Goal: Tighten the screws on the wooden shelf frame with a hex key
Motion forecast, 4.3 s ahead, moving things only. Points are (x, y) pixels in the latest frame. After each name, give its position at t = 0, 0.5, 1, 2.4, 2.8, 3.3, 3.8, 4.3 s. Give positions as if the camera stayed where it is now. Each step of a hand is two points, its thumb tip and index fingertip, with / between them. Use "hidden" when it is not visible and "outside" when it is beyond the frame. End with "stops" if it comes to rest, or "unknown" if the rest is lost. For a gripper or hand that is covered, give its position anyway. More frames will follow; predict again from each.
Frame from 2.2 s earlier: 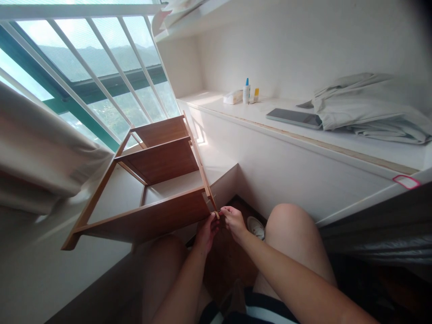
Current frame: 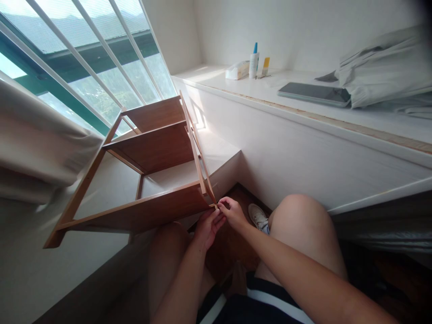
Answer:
small silver hex key: hidden hidden hidden hidden hidden hidden (228, 215) (229, 206)
right hand: (219, 204)/(218, 206) (219, 204)/(219, 209) (217, 200)/(221, 210) (218, 204)/(219, 206) (222, 197)/(223, 207) (224, 212)/(224, 208) (228, 213)/(226, 212) (231, 201)/(230, 203)

